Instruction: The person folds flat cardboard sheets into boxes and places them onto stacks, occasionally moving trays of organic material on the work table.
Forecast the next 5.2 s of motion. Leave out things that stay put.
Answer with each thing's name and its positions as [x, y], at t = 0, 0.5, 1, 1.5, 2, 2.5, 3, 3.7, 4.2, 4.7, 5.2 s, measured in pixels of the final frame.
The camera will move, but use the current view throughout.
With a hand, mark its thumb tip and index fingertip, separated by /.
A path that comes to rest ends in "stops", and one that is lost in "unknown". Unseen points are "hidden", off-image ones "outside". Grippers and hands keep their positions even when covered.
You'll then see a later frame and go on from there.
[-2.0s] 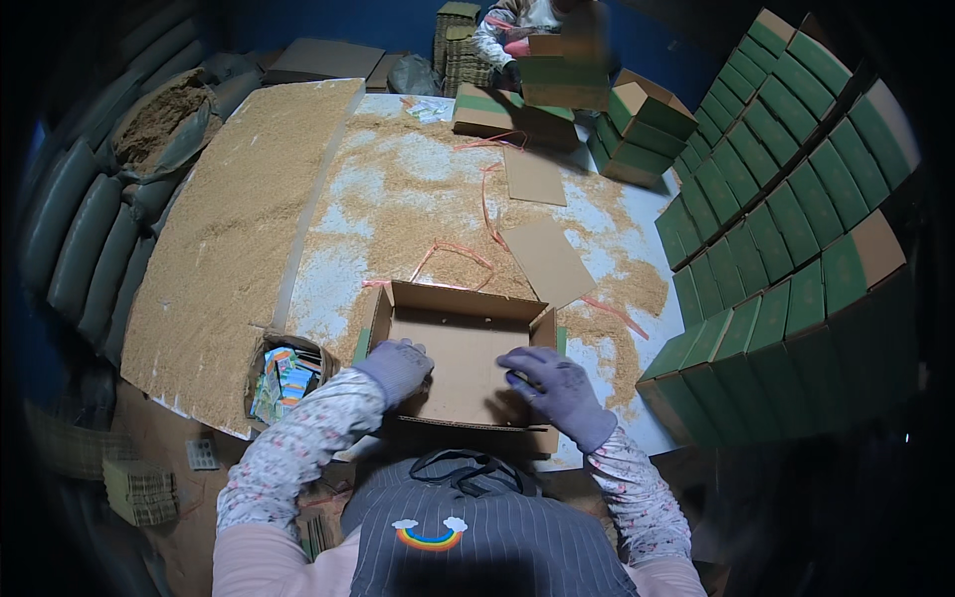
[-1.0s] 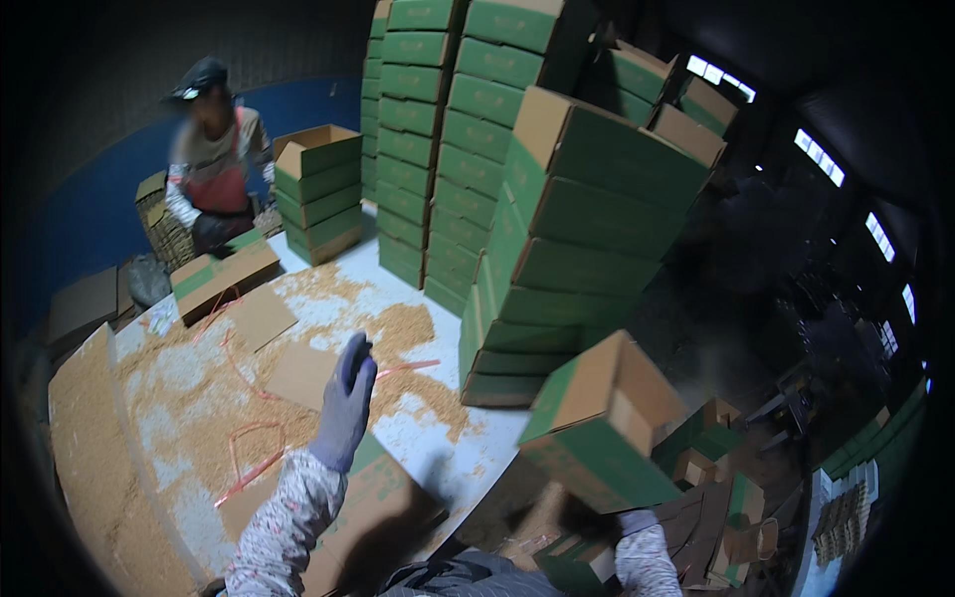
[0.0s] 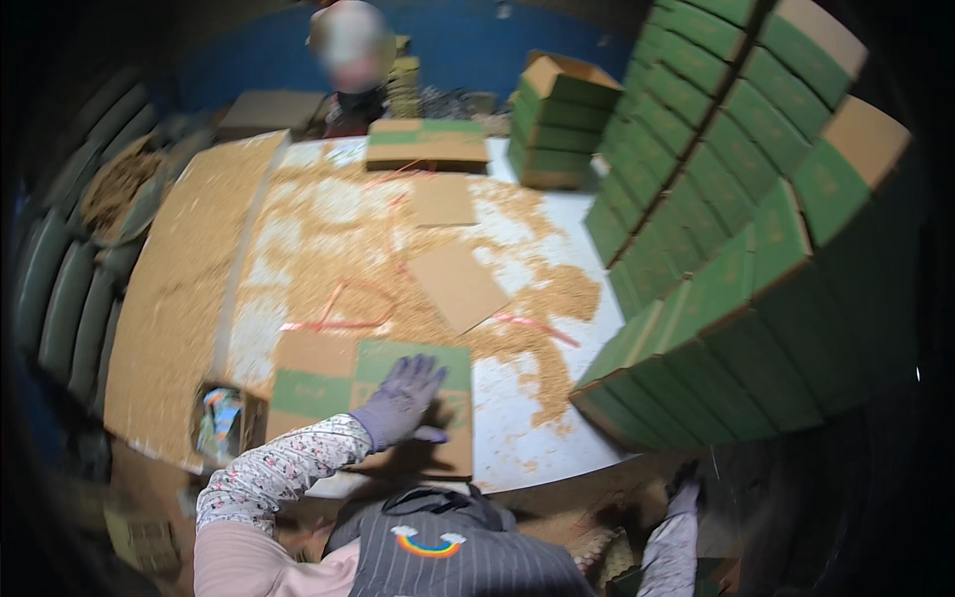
green cardboard box: [373, 400] [318, 434] [305, 407] [344, 399] [348, 403] [382, 398] [392, 410] [395, 409] [390, 462] [361, 393] [337, 418]
white foam tray of husks: hidden hidden hidden hidden hidden [182, 423] [189, 432] [190, 371] [380, 384] [373, 431] [373, 431]
brown cardboard sheet: [458, 287] [458, 287] [458, 287] [458, 287] [458, 287] [458, 287] [458, 287] [458, 287] [458, 287] [473, 284] [494, 272]
left hand: [445, 431]/[446, 374] [322, 450]/[319, 419] [282, 405]/[283, 365] [354, 349]/[347, 300] [324, 458]/[333, 404] [321, 376]/[323, 378] [191, 495]/[194, 479] [156, 424]/[166, 409] [298, 398]/[299, 362] [322, 424]/[301, 393] [228, 434]/[217, 434]
right hand: [692, 457]/[686, 455] [452, 411]/[440, 379] [386, 405]/[405, 407] [484, 461]/[455, 423] [465, 375]/[470, 359] [445, 326]/[445, 325] [448, 328]/[444, 331] [467, 343]/[463, 341] [462, 339]/[449, 340] [485, 305]/[506, 284] [530, 273]/[531, 272]

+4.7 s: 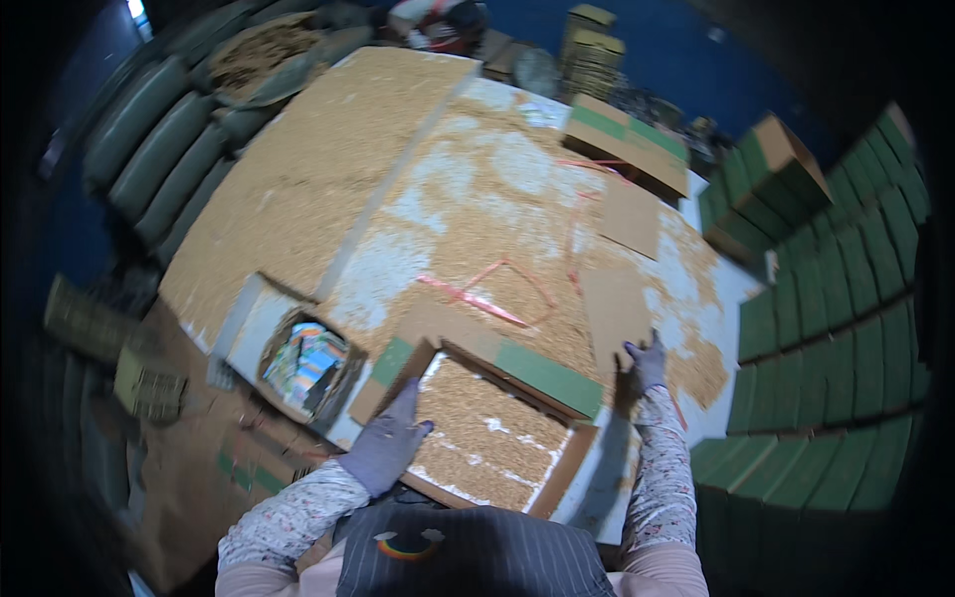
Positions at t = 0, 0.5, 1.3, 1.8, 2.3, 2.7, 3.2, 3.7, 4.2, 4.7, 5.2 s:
green cardboard box: [497, 428] [463, 450] [463, 450] [463, 450] [464, 427] outside hidden hidden hidden hidden hidden
green cardboard box: [400, 358] [400, 358] [400, 358] [400, 358] [400, 358] [400, 358] [400, 358] [400, 358] [457, 432] [451, 419] [479, 412]
brown cardboard sheet: [616, 318] [642, 317] [488, 412] [468, 449] [468, 449] hidden hidden hidden hidden hidden hidden
left hand: [426, 429]/[413, 384] [298, 378]/[283, 370] [389, 400]/[390, 374] [399, 390]/[414, 361] [417, 409]/[411, 385] [760, 436]/[775, 381] unknown
right hand: [616, 343]/[643, 330] [672, 334]/[671, 332] [529, 487]/[515, 466] [570, 471]/[580, 444] [510, 466]/[550, 437] outside unknown

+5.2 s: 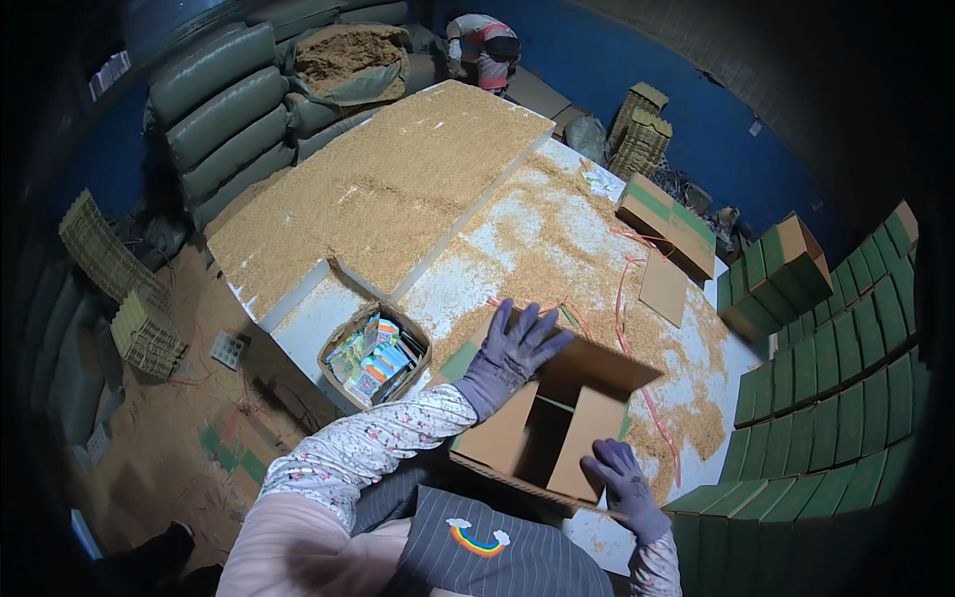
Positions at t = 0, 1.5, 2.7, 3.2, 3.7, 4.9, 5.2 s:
green cardboard box: [552, 418] [558, 453] [523, 470] [527, 426] [527, 413] stops
white foam tray of husks: [385, 251] [403, 263] [565, 406] [515, 439] [515, 439] hidden hidden
brown cardboard sheet: hidden hidden [597, 246] [597, 246] [576, 244] [533, 424] [529, 415]
left hand: [539, 359]/[574, 340] [361, 270]/[354, 282] [524, 377]/[511, 343] [482, 407]/[483, 373] [367, 363]/[353, 349] [503, 395]/[508, 383] [496, 401]/[504, 395]
right hand: [585, 497]/[579, 461] [646, 443]/[635, 440] [629, 393]/[612, 392] [608, 354]/[611, 340] [594, 280]/[596, 268] [508, 469]/[505, 462] [524, 456]/[523, 444]

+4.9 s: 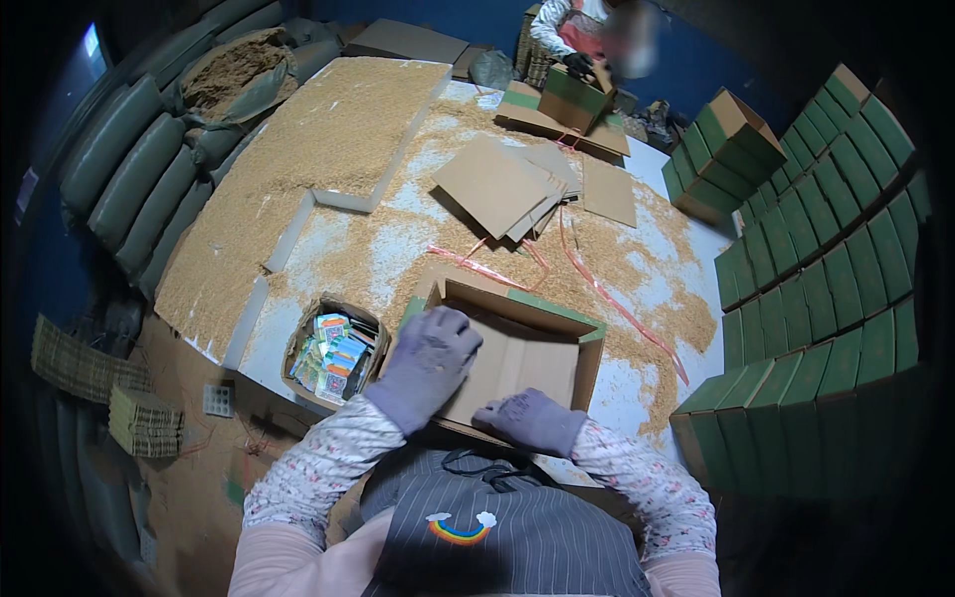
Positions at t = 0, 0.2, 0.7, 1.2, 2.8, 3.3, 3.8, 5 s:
green cardboard box: [500, 363] [500, 363] [497, 356] [722, 525] hidden hidden hidden hidden
green cardboard box: [418, 309] [418, 309] [418, 309] [418, 309] [418, 309] [418, 309] [418, 309] [399, 315]
tall stack of green boxes: [806, 418] [806, 418] [806, 418] [806, 418] [813, 358] [840, 372] [834, 380] [810, 419]
left hand: [463, 354]/[465, 339] [464, 360]/[471, 350] [454, 353]/[423, 336] [752, 330]/[755, 286] unknown
right hand: [499, 424]/[494, 418] [509, 407]/[505, 395] [533, 380]/[564, 367] [700, 560]/[701, 545] [647, 391]/[663, 442] [699, 434]/[730, 436] [708, 438]/[723, 441] [507, 382]/[542, 371]

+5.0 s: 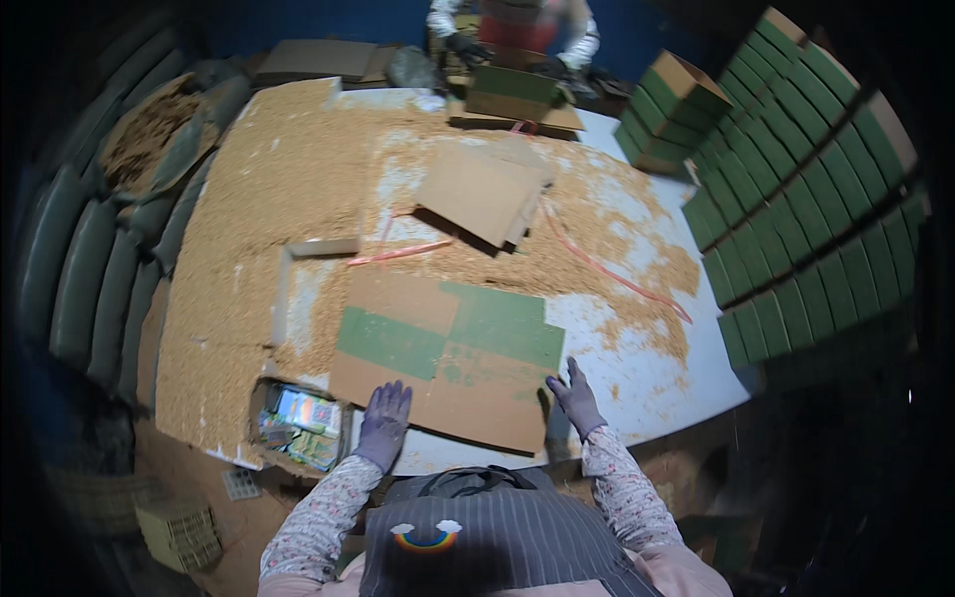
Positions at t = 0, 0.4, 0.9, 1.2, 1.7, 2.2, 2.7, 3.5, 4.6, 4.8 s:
green cardboard box: [448, 358] [497, 346] [483, 335] [456, 308] [457, 360] [471, 360] [486, 360] [503, 357] [458, 366] [450, 373]
white foam tray of husks: hidden hidden hidden hidden [220, 409] [220, 409] [220, 409] [210, 390] [451, 374] [451, 374]
left hand: [400, 417]/[404, 388] [375, 345]/[369, 311] [382, 289]/[390, 277] [367, 263]/[363, 210] [438, 314]/[426, 264] [421, 436]/[445, 382] [316, 371]/[289, 346] [184, 449]/[190, 432] [406, 372]/[384, 336] [346, 397]/[336, 383]
right hand: [547, 380]/[572, 358] [483, 355]/[498, 316] [503, 305]/[517, 300] [519, 299]/[529, 302] [533, 379]/[511, 358] [530, 340]/[534, 307] [559, 323]/[546, 300] [578, 323]/[572, 317] [491, 256]/[505, 219] [492, 249]/[496, 209]

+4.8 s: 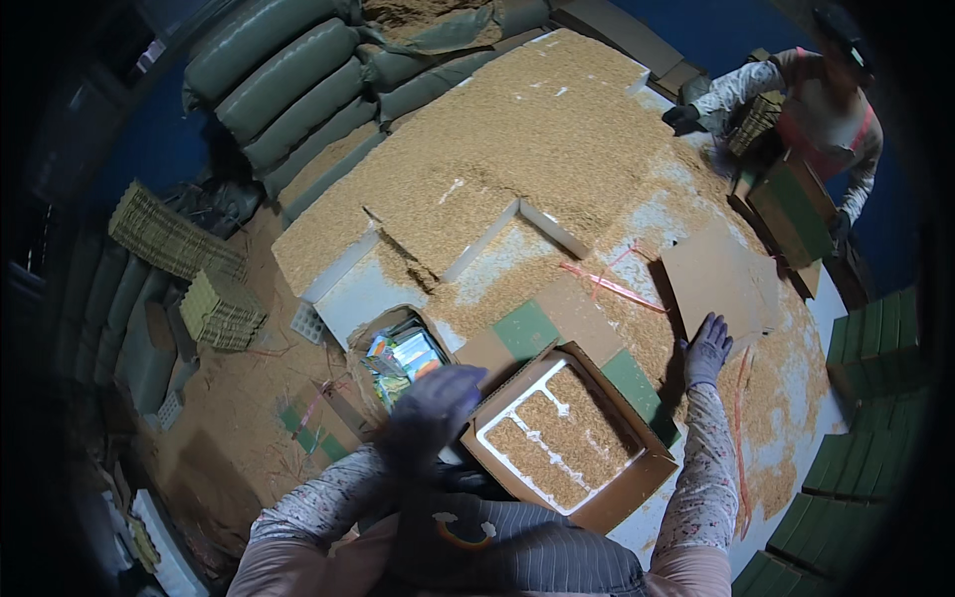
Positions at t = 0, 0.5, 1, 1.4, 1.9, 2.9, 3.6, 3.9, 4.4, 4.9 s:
green cardboard box: [570, 440] [570, 440] [570, 440] [570, 440] [569, 434] [654, 523] [691, 593] stops
green cardboard box: [545, 331] [545, 331] [545, 331] [545, 331] [545, 331] [589, 401] [593, 465] [589, 453] [576, 460] [585, 463]
brown cardboard sheet: [713, 284] [699, 311] [674, 370] [591, 429] [568, 449] [568, 449] hidden hidden hidden hidden
brown cardboard sheet: hidden hidden [713, 297] [709, 394] [687, 497] stops
small colorful printed card: hidden [387, 352] [574, 442] hidden hidden hidden hidden hidden hidden hidden
left hand: [477, 396]/[479, 376] [383, 349]/[378, 337] [542, 441]/[568, 418] [553, 439]/[550, 423] [542, 427]/[549, 408] [555, 455]/[585, 398] [568, 475]/[587, 452] [550, 405]/[553, 383] [587, 443]/[628, 455] [479, 502]/[548, 478]
right hand: [683, 342]/[714, 312] [715, 353]/[720, 357] [725, 370]/[732, 377] [564, 501]/[566, 484] [641, 506]/[640, 502] [648, 576]/[651, 556] [635, 549]/[676, 539] [629, 512]/[645, 504] [570, 495]/[563, 474] [643, 483]/[662, 458]

